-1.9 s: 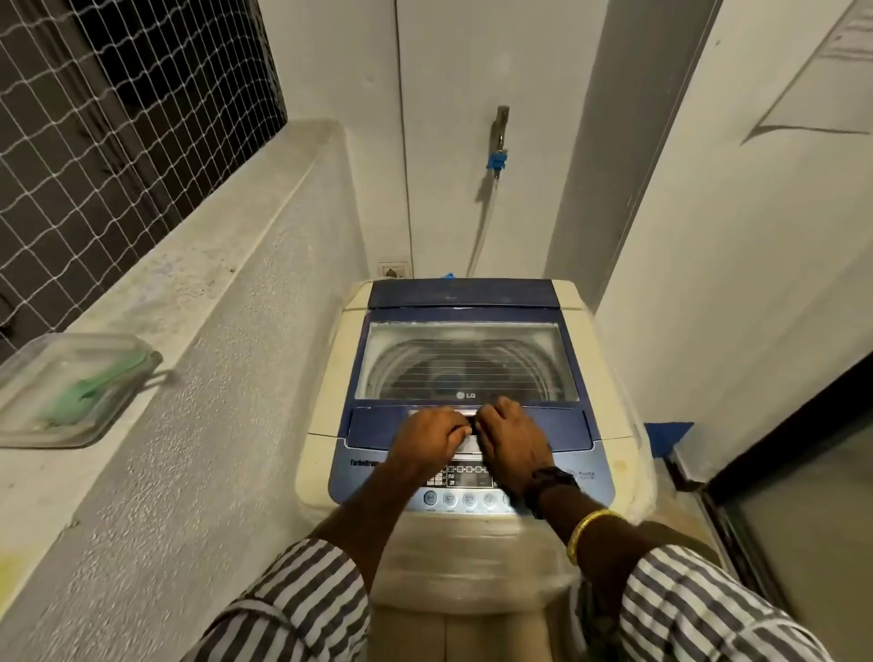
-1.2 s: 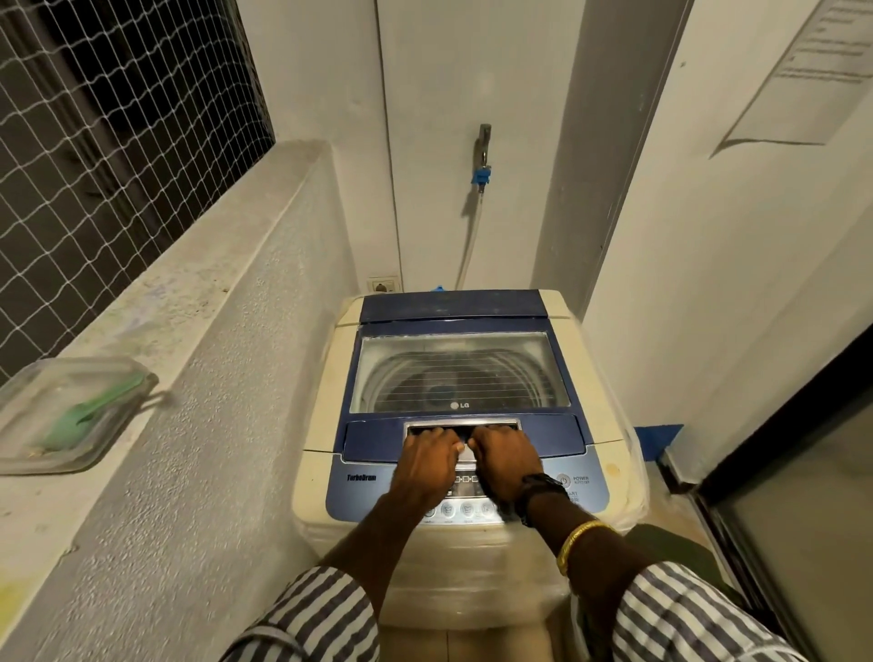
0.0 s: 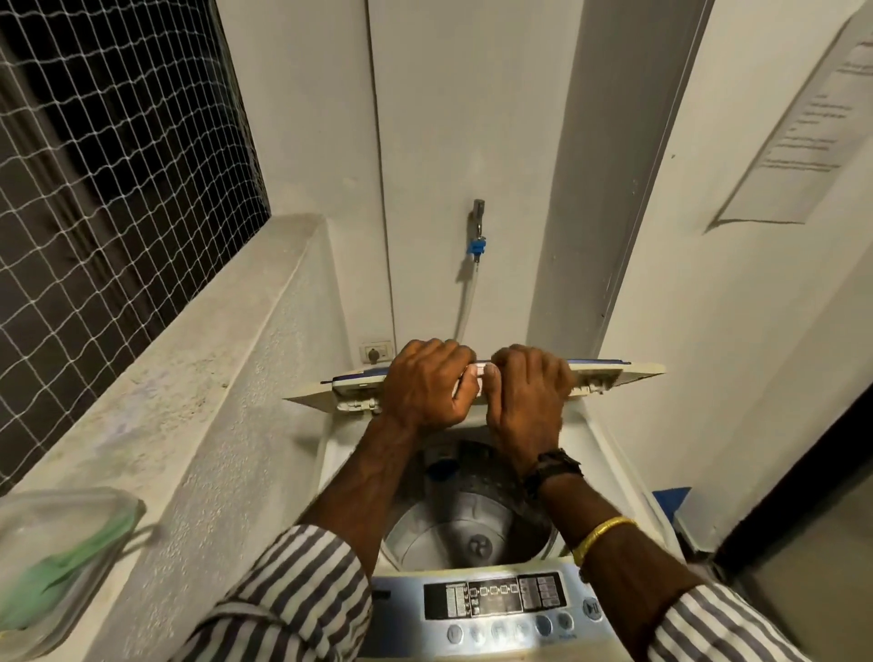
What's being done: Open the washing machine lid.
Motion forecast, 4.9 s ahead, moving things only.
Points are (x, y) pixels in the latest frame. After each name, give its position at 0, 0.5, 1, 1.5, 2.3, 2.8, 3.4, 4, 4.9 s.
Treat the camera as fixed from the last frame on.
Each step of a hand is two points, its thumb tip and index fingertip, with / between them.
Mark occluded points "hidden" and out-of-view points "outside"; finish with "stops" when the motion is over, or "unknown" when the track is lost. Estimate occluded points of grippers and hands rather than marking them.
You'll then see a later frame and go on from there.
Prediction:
washing machine lid with window: (475, 385) (475, 381) (462, 366) (452, 355) (455, 355) (457, 349) (458, 342) (455, 327) (455, 327)
left hand: (471, 369)/(465, 364) (465, 331)/(464, 319) (452, 305)/(453, 274) (447, 277)/(442, 248) (446, 262)/(440, 246) (453, 265)/(442, 239) (452, 307)/(434, 271) (465, 382)/(442, 335) (551, 551)/(509, 477)
right hand: (495, 370)/(498, 363) (490, 346)/(496, 312) (482, 300)/(489, 267) (471, 274)/(478, 244) (463, 259)/(468, 243) (466, 260)/(471, 238) (461, 303)/(472, 269) (466, 385)/(479, 345) (570, 549)/(591, 489)

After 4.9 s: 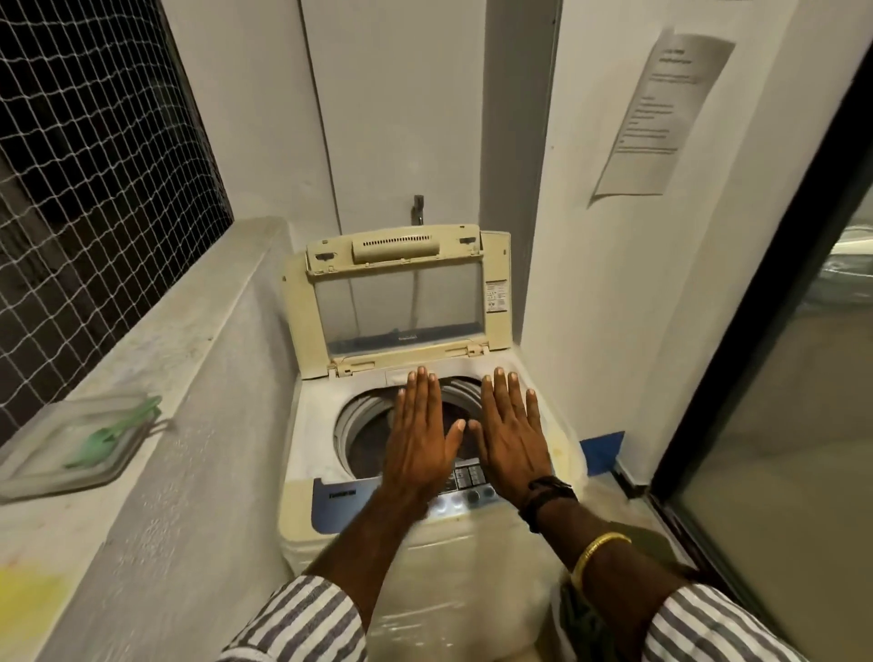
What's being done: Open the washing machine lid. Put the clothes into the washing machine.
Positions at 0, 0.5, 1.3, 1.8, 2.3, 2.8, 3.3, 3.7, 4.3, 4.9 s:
black garment: hidden (703, 612) (703, 612) (703, 612) (703, 612) (673, 640) (651, 633) (652, 635) (680, 589) (660, 464)
left hand: (461, 420)/(430, 375) (523, 466)/(497, 418) (625, 518)/(618, 485) (679, 537)/(660, 515) (701, 566)/(654, 544) (679, 590)/(656, 589) (640, 581)/(627, 578) (648, 574)/(641, 570) (670, 517)/(659, 520) (659, 407)/(647, 411)
right hand: (475, 419)/(489, 379) (539, 465)/(558, 428) (635, 505)/(662, 486) (693, 559)/(724, 540) (697, 590)/(732, 577) (667, 615)/(665, 609) (662, 589)/(667, 589) (670, 594)/(669, 588) (702, 537)/(696, 530) (685, 425)/(680, 420)

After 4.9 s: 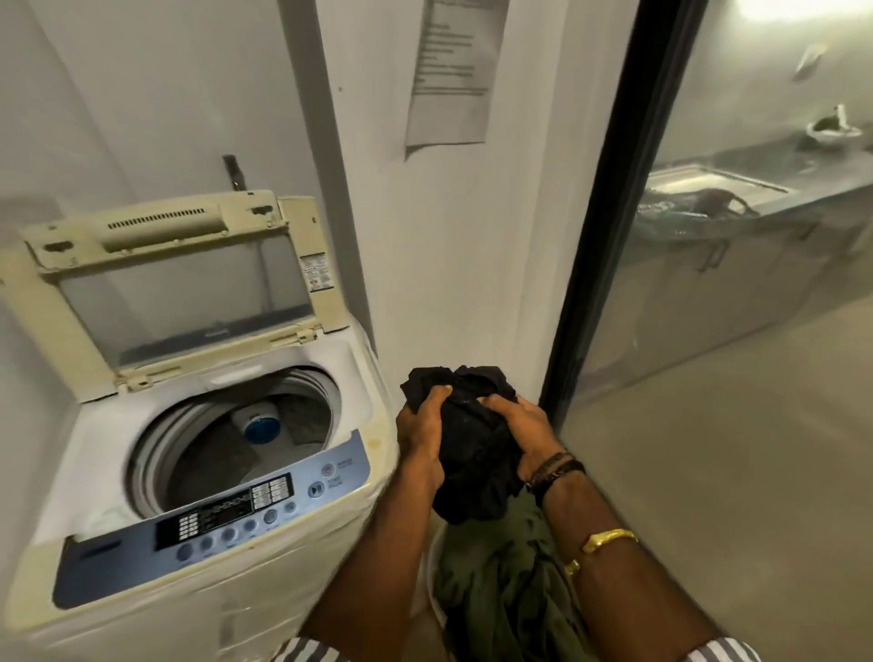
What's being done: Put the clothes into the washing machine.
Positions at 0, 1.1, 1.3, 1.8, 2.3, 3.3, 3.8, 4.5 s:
black garment: (471, 440) (257, 395) (263, 419) (292, 474) stops
left hand: (449, 387)/(444, 391) (194, 357)/(190, 356) (186, 382)/(191, 383) (208, 416)/(214, 418) (236, 405)/(236, 400) (414, 399)/(414, 395) (471, 430)/(469, 426) (519, 492)/(515, 487)
right hand: (476, 402)/(478, 394) (244, 366)/(254, 343) (259, 387)/(260, 361) (267, 411)/(250, 393) (268, 393)/(263, 391) (443, 395)/(435, 395) (510, 421)/(502, 422) (555, 484)/(547, 488)

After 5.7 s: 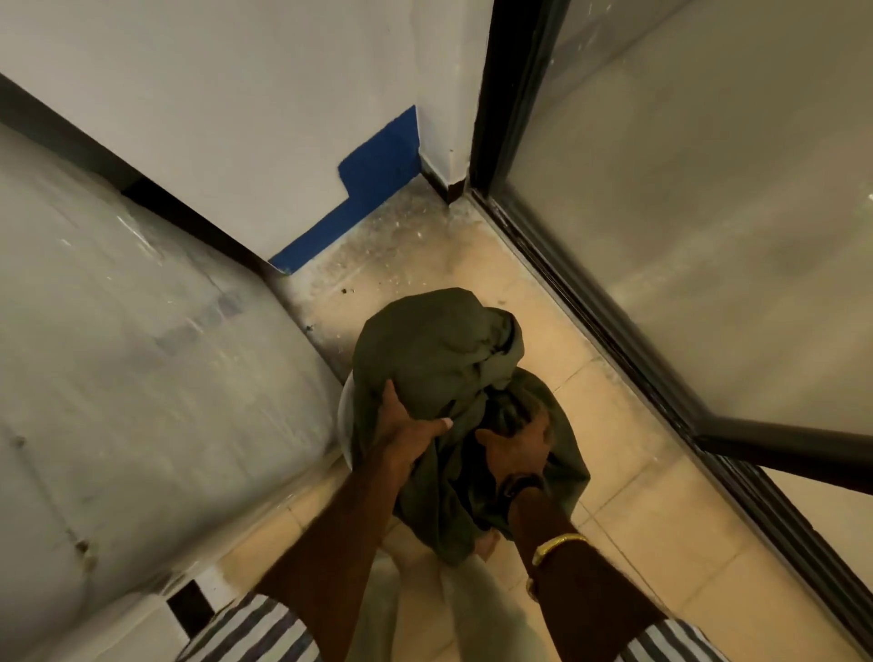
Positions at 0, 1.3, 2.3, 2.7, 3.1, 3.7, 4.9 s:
large olive green cloth: (457, 403) (457, 405) (465, 422) (468, 478) (412, 625) hidden hidden
left hand: (450, 420)/(384, 379) (431, 409)/(383, 382) (363, 544)/(290, 416) outside/(168, 510) unknown
right hand: (476, 426)/(534, 405) (475, 410)/(504, 415) (521, 526)/(552, 496) outside/(656, 595) unknown

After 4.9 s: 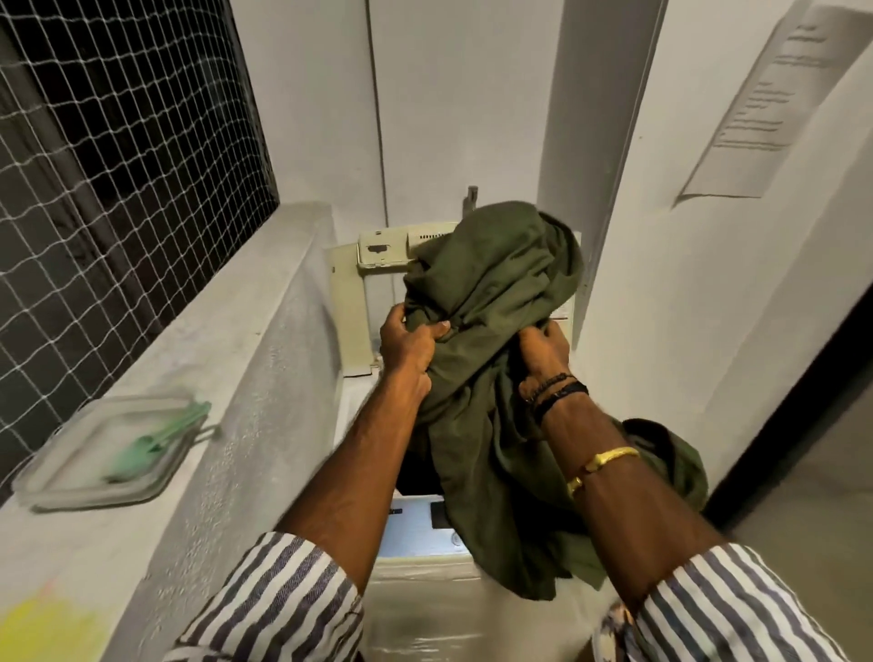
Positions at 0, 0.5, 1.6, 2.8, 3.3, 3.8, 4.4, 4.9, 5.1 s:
large olive green cloth: (484, 369) (486, 431) (547, 464) (473, 413) (468, 369) (473, 384) (462, 456) stops
left hand: (451, 325)/(427, 305) (452, 420)/(430, 402) (532, 446)/(535, 428) (424, 400)/(411, 385) (439, 385)/(422, 375) (452, 388)/(431, 360) (475, 405)/(454, 394) (499, 400)/(481, 391) (510, 408)/(496, 398)
right hand: (511, 317)/(520, 310) (488, 429)/(496, 418) (555, 438)/(566, 436) (503, 415)/(510, 399) (484, 320)/(478, 314) (497, 336)/(488, 327) (506, 382)/(496, 383) (514, 392)/(510, 385) (531, 403)/(527, 395)

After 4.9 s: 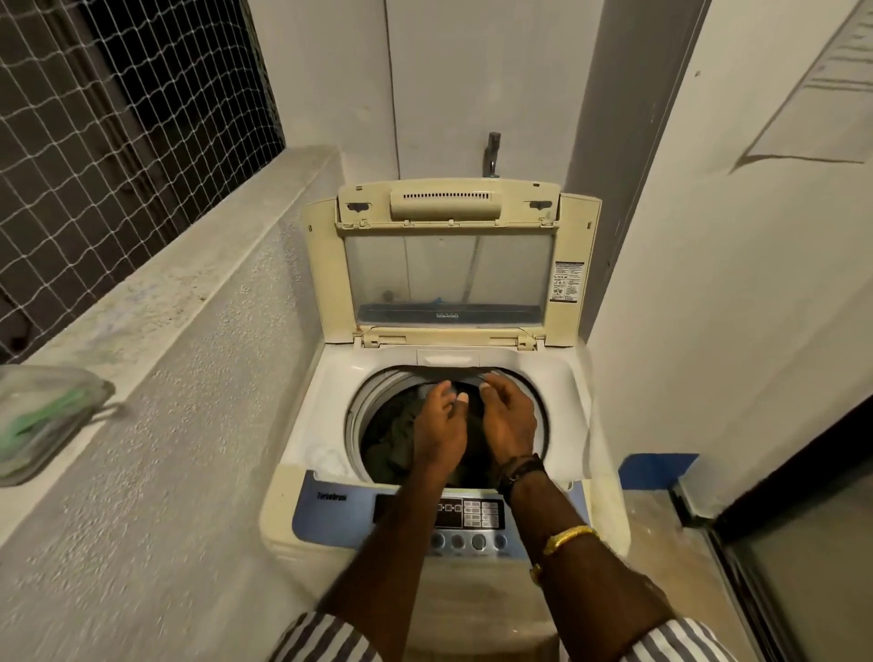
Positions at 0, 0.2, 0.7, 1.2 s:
left hand: (463, 395)/(449, 380) (470, 407)/(460, 392) (481, 480)/(478, 465) (608, 634)/(614, 623)
right hand: (484, 387)/(484, 377) (499, 403)/(498, 392) (511, 486)/(509, 472) (648, 652)/(643, 628)

